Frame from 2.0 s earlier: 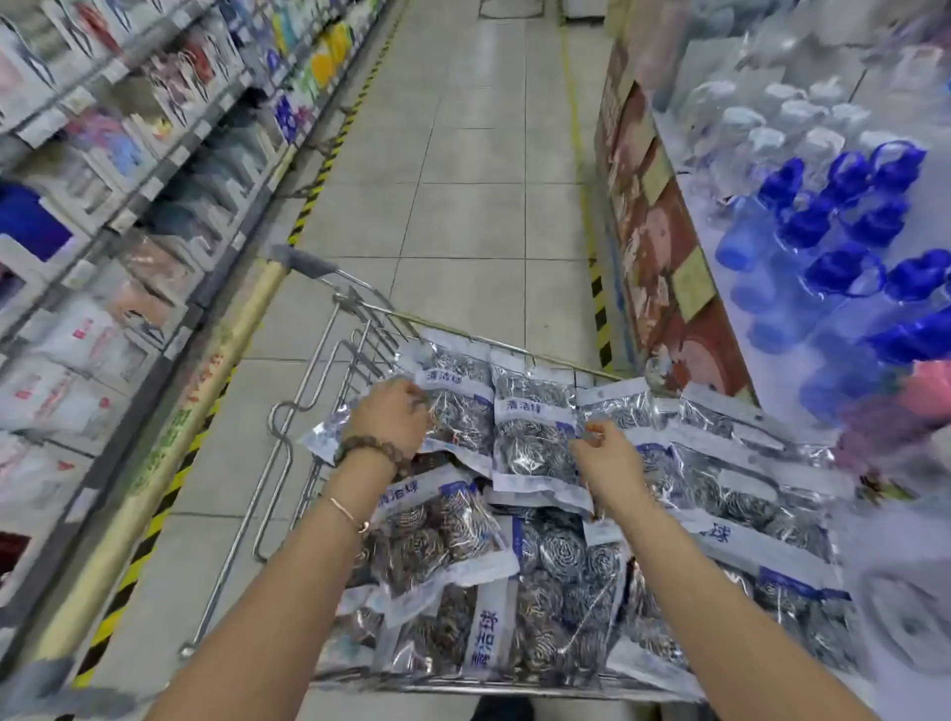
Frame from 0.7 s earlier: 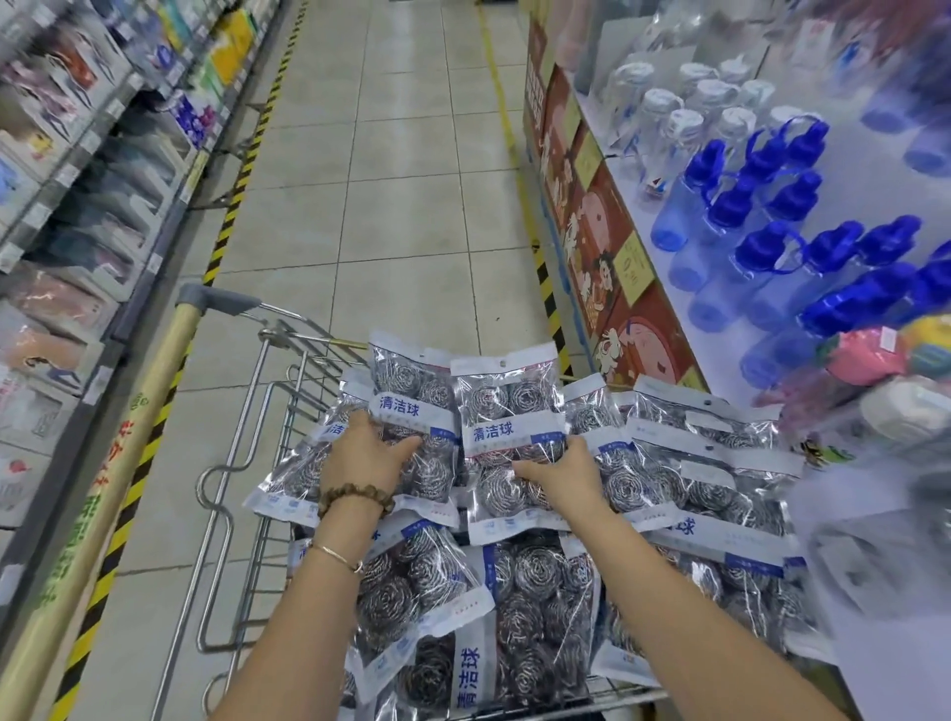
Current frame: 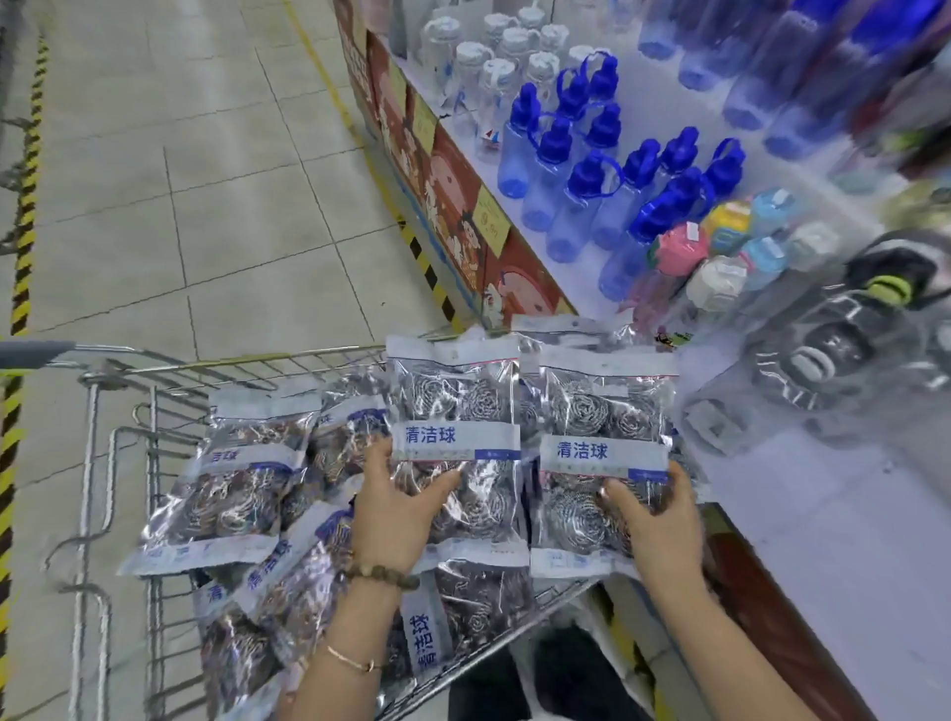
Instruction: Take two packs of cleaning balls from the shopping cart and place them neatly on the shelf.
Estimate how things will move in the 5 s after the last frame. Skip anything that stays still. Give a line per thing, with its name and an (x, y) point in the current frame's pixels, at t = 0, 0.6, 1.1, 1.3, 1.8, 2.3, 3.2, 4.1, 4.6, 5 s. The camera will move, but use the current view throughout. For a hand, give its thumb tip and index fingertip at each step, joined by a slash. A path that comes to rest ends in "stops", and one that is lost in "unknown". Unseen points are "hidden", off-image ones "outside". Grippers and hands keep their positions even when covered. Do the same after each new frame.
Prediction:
small pack of steel cleaning balls: (456, 449) (759, 541) outside outside outside outside outside outside outside outside
small pack of steel cleaning balls: (602, 461) (894, 626) outside outside outside outside outside outside outside outside
left hand: (458, 469)/(405, 436) (748, 560)/(707, 500) outside outside outside outside outside outside outside outside
right hand: (604, 482)/(655, 453) (904, 650)/outside outside outside outside outside outside outside outside outside

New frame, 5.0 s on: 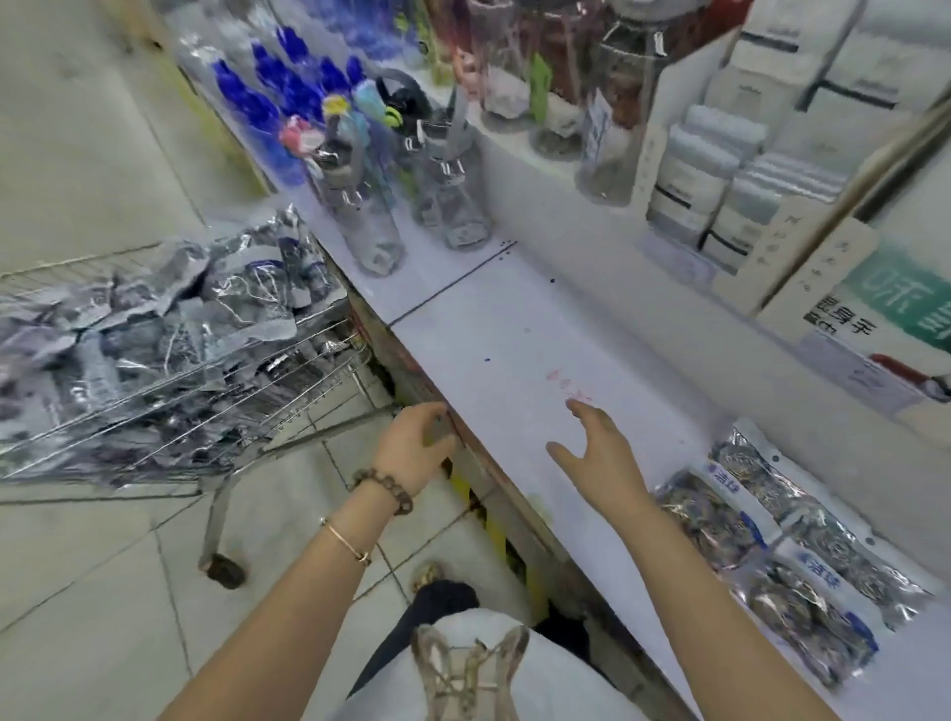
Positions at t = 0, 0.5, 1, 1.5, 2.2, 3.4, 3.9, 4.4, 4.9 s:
small pack of steel cleaning balls: hidden outside outside outside outside (25, 311) (55, 307) (118, 292) (245, 319)
small pack of steel cleaning balls: hidden (16, 353) (16, 353) (16, 353) (9, 359) (63, 283) (96, 282) (160, 298) (290, 355)
left hand: (453, 433)/(446, 404) (172, 443)/(170, 424) (46, 433)/(42, 421) outside outside outside (40, 302)/(21, 303) (101, 282)/(98, 278) (228, 302)/(232, 294)
right hand: (547, 438)/(565, 396) (272, 407)/(280, 377) (167, 379)/(175, 356) (59, 317)/(69, 307) outside/(60, 331) (49, 277)/(129, 274) (86, 276)/(154, 282) (171, 296)/(197, 287) (289, 356)/(322, 360)

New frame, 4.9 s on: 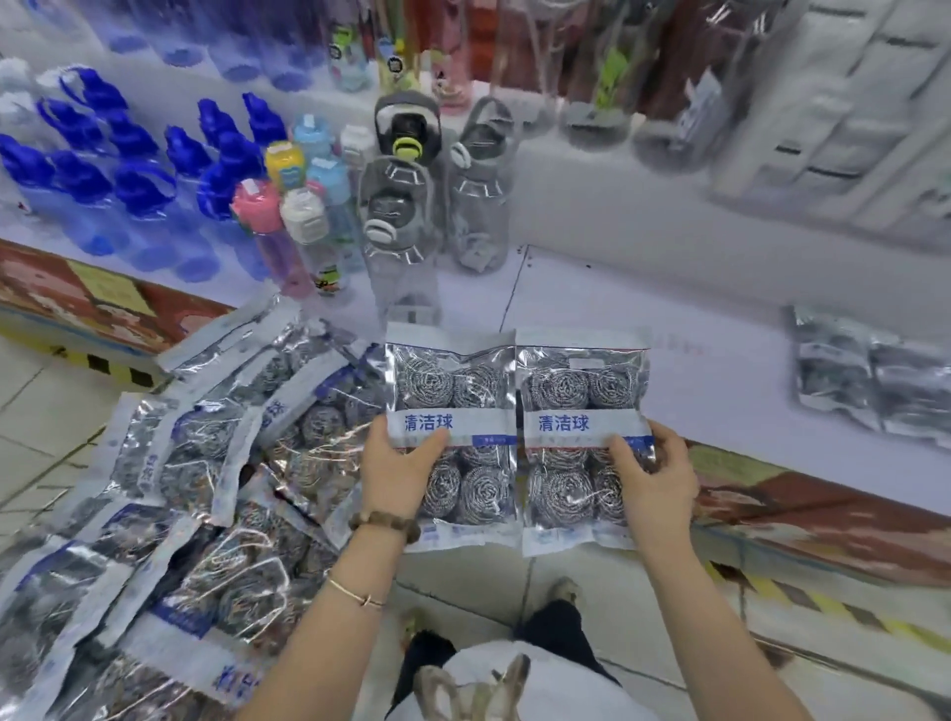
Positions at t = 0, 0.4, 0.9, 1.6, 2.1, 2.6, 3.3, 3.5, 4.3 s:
small pack of steel cleaning balls: (453, 439) (608, 414) (654, 374) (679, 347) (679, 351) (681, 348) (682, 343) (697, 333) (701, 331)
small pack of steel cleaning balls: (584, 439) (789, 423) (830, 390) (797, 329) (788, 329) (787, 325) (800, 317) (824, 301) (847, 310)
left hand: (448, 428)/(418, 419) (638, 398)/(600, 384) (693, 348)/(663, 342) (704, 312)/(669, 319) (704, 320)/(674, 328) (740, 366)/(731, 329) (732, 350)/(727, 325) (747, 329)/(734, 315) (568, 404)/(544, 391)
right hand: (610, 436)/(636, 420) (810, 423)/(831, 420) (844, 395)/(865, 400) (806, 342)/(822, 349) (793, 348)/(812, 345) (769, 379)/(781, 349) (780, 365)/(781, 343) (787, 344)/(785, 323) (620, 357)/(593, 337)

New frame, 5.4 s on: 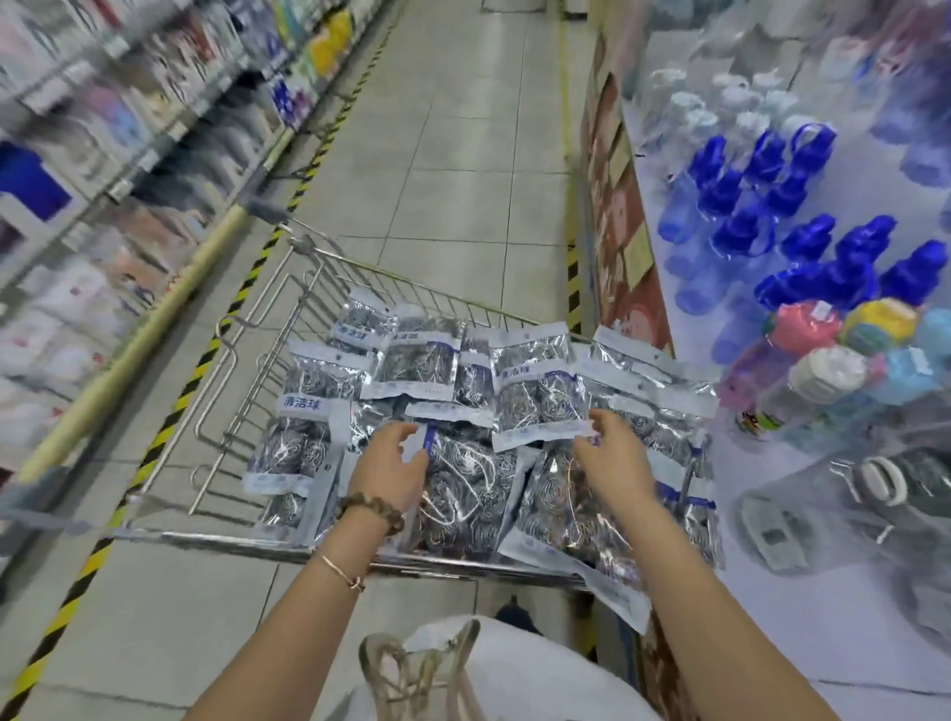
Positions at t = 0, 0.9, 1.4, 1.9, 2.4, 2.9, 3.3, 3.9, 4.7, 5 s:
small pack of steel cleaning balls: (416, 361) (423, 352) (427, 348) (482, 357) (620, 431) (819, 688) outside outside outside outside
small pack of steel cleaning balls: (535, 384) (527, 385) (525, 394) (585, 399) (733, 537) outside outside outside outside outside
left hand: (422, 445)/(415, 421) (420, 349)/(384, 360) (438, 342)/(398, 354) (476, 357)/(450, 330) (615, 429)/(604, 403) (836, 706)/(813, 659) outside outside outside outside
right hand: (575, 435)/(588, 410) (526, 379)/(572, 372) (518, 397)/(564, 392) (574, 414)/(624, 416) (721, 563)/(774, 577) outside outside outside outside outside

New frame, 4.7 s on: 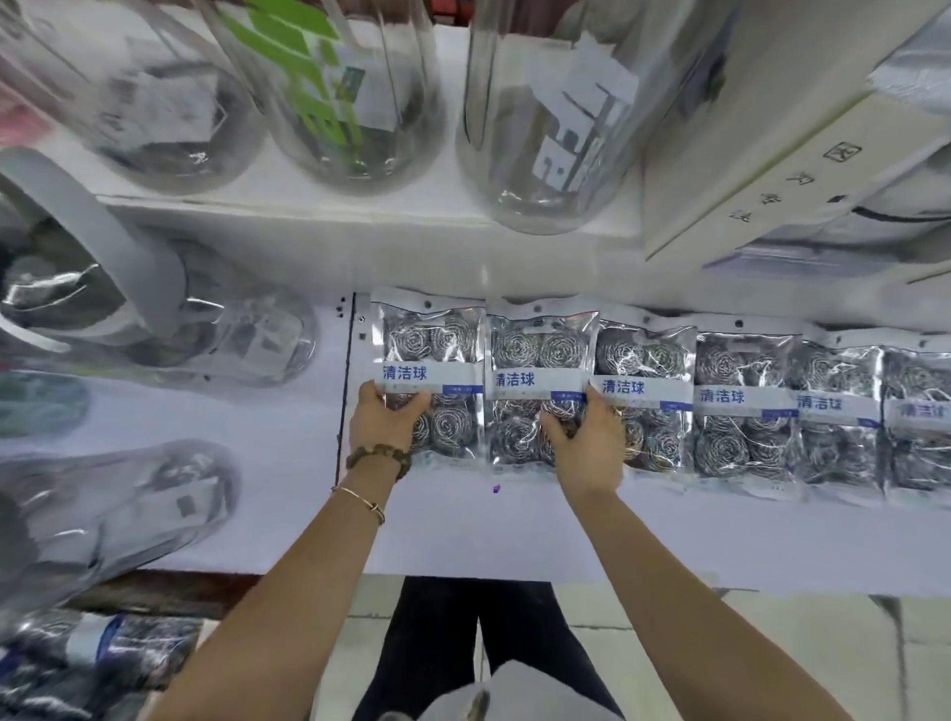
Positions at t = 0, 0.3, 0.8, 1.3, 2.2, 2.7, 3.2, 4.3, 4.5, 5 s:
left hand: (426, 389)/(395, 388) (464, 413)/(417, 344) (482, 437)/(452, 352) (476, 420)/(454, 349) outside outside outside outside outside outside
right hand: (543, 410)/(589, 384) (529, 415)/(580, 365) (505, 444)/(537, 373) (530, 412)/(545, 362) (274, 648)/(243, 605) outside outside outside outside outside

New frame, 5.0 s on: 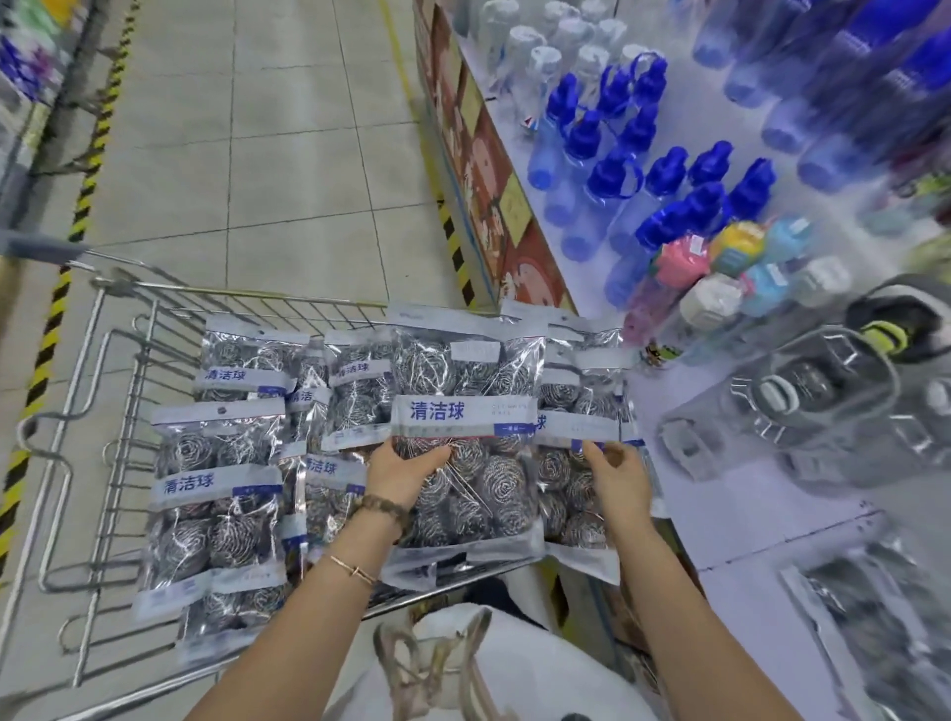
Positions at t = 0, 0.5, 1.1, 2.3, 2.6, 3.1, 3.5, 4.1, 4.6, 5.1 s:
large pack of steel cleaning balls: (465, 439) (441, 443) (420, 464) outside outside outside outside outside outside outside
large pack of steel cleaning balls: (580, 453) (557, 452) (589, 467) outside outside outside outside outside outside outside
left hand: (452, 444)/(430, 429) (436, 455)/(422, 444) (403, 453)/(386, 441) outside outside outside outside outside outside outside
right hand: (584, 439)/(596, 444) (557, 452)/(595, 462) (604, 480)/(633, 479) outside outside unknown

